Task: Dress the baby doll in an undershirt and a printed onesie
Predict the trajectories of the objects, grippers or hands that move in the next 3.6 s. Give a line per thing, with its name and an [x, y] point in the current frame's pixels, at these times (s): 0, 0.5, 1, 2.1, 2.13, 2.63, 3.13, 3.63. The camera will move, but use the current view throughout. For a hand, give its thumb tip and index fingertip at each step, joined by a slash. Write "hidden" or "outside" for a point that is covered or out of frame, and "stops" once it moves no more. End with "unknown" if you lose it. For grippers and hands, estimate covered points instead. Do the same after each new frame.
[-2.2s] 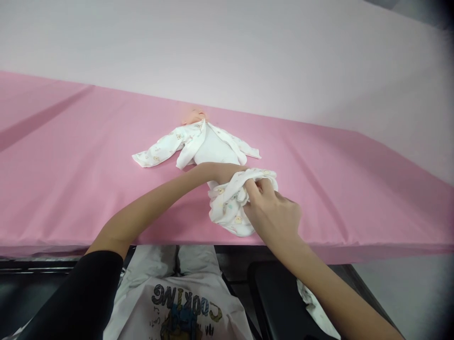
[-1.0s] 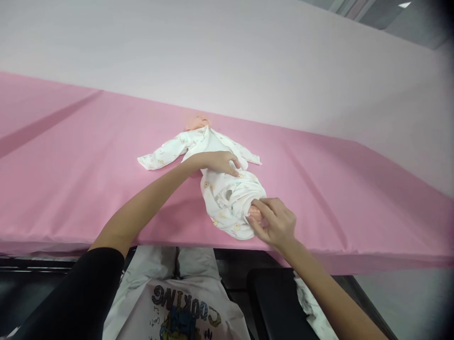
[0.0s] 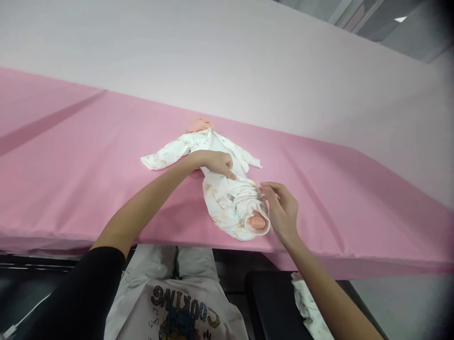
baby doll: [219, 157] [219, 157] [219, 157] [222, 153] [223, 153] [212, 145] [211, 149] [212, 150]
white printed baby pants: [234, 202] [235, 202] [238, 199] [235, 193] [235, 191] [220, 182] [219, 186] [218, 186]
left hand: [236, 182]/[222, 172] [236, 180]/[219, 168] [235, 170]/[218, 172] [210, 157]/[202, 161] [210, 156]/[203, 160] [198, 140]/[189, 146] [190, 161]/[188, 164] [189, 164]/[188, 165]
right hand: [261, 189]/[257, 187] [242, 179]/[251, 176] [237, 168]/[233, 169] [242, 162]/[246, 168] [240, 161]/[244, 167] [226, 145]/[226, 152] [231, 161]/[234, 163] [227, 171]/[226, 166]

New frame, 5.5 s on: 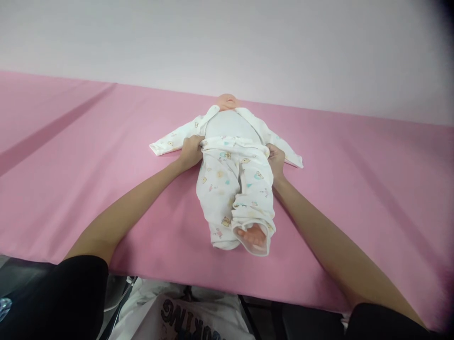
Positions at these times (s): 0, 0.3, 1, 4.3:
left hand: [202, 149]/[200, 150] [202, 149]/[207, 148] [203, 141]/[205, 139] [210, 152]/[203, 151]
right hand: [250, 151]/[267, 158] [253, 154]/[258, 152] [253, 147]/[254, 147] [252, 153]/[264, 159]

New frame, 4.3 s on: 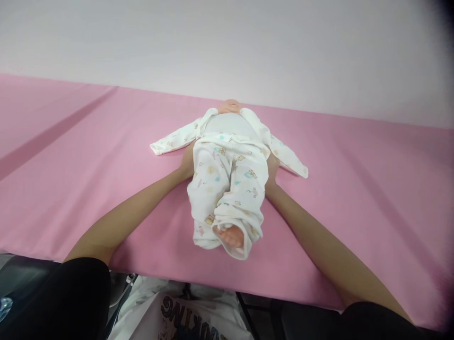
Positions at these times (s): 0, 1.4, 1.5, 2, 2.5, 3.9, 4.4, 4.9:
left hand: [209, 154]/[203, 153] [209, 142]/[206, 144] [210, 139]/[207, 141] [210, 131]/[212, 133] [202, 148]/[209, 140] [199, 149]/[202, 149] [207, 146]/[198, 148] [208, 145]/[208, 134]
right hand: [250, 155]/[262, 161] [251, 155]/[256, 157] [251, 151]/[257, 153] [246, 138]/[251, 142] [254, 163]/[256, 159] [259, 160]/[255, 158] [258, 156]/[260, 159] [254, 153]/[256, 157]

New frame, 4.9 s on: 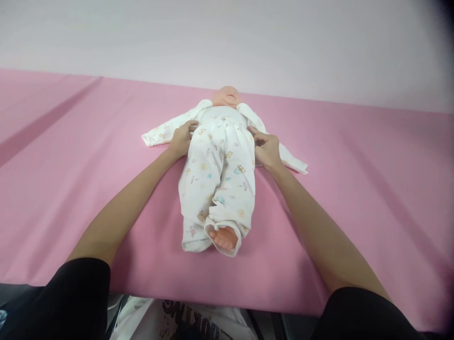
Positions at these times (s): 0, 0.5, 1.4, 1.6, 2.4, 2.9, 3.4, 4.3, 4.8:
white printed long-sleeved baby top: [204, 110] [204, 110] [204, 110] [204, 110] [224, 123] [215, 127] [215, 128] [225, 125] [220, 131]
left hand: [200, 138]/[200, 126] [199, 132]/[205, 119] [208, 123]/[209, 124] [211, 124]/[209, 126] [188, 102]/[188, 107] [192, 105]/[190, 104] [217, 108]/[224, 91] [184, 111]/[193, 117] [210, 106]/[218, 102]
right hand: [247, 144]/[249, 148] [242, 140]/[247, 148] [242, 131]/[248, 133] [242, 127]/[246, 130] [265, 96]/[267, 107] [215, 133]/[210, 120] [216, 115]/[215, 110] [225, 113]/[220, 113] [223, 115]/[219, 114]

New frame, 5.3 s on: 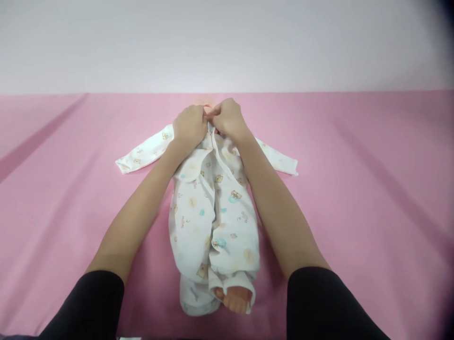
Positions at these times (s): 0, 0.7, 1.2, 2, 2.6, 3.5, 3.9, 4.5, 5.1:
left hand: [204, 118]/[207, 119] [204, 119]/[208, 117] [205, 112]/[205, 111] [204, 122]/[207, 107] [202, 127]/[207, 113] [206, 138]/[209, 138] [208, 133]/[212, 131] [209, 131]/[211, 120] [207, 132]/[211, 121]
right hand: [209, 119]/[206, 122] [214, 114]/[206, 110] [216, 115]/[206, 114] [209, 116]/[211, 114] [210, 122]/[205, 119] [215, 126]/[214, 128] [216, 124]/[212, 121] [209, 122]/[212, 118] [205, 133]/[209, 124]

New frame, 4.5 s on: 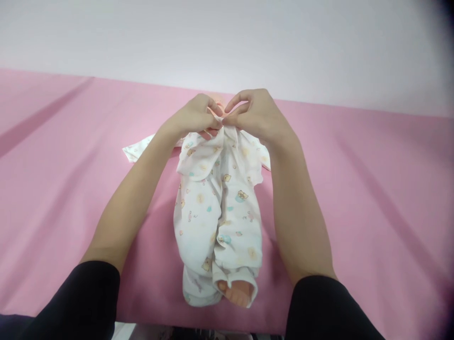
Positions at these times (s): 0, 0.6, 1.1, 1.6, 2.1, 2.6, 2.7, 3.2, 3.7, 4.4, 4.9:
left hand: [220, 130]/[223, 119] [218, 130]/[223, 119] [219, 133]/[223, 121] [220, 131]/[223, 117] [223, 128]/[224, 115] [220, 126]/[225, 107] [219, 125]/[226, 106] [207, 148]/[214, 142] [216, 159]/[220, 154] [224, 143]/[231, 131] [220, 137]/[225, 123]
right hand: [222, 121]/[226, 116] [217, 131]/[222, 123] [223, 133]/[222, 125] [222, 130]/[223, 118] [230, 128]/[218, 121] [224, 128]/[225, 120] [224, 126]/[225, 120] [218, 153]/[233, 156] [237, 145]/[237, 148] [237, 133]/[234, 125] [233, 136]/[233, 125]

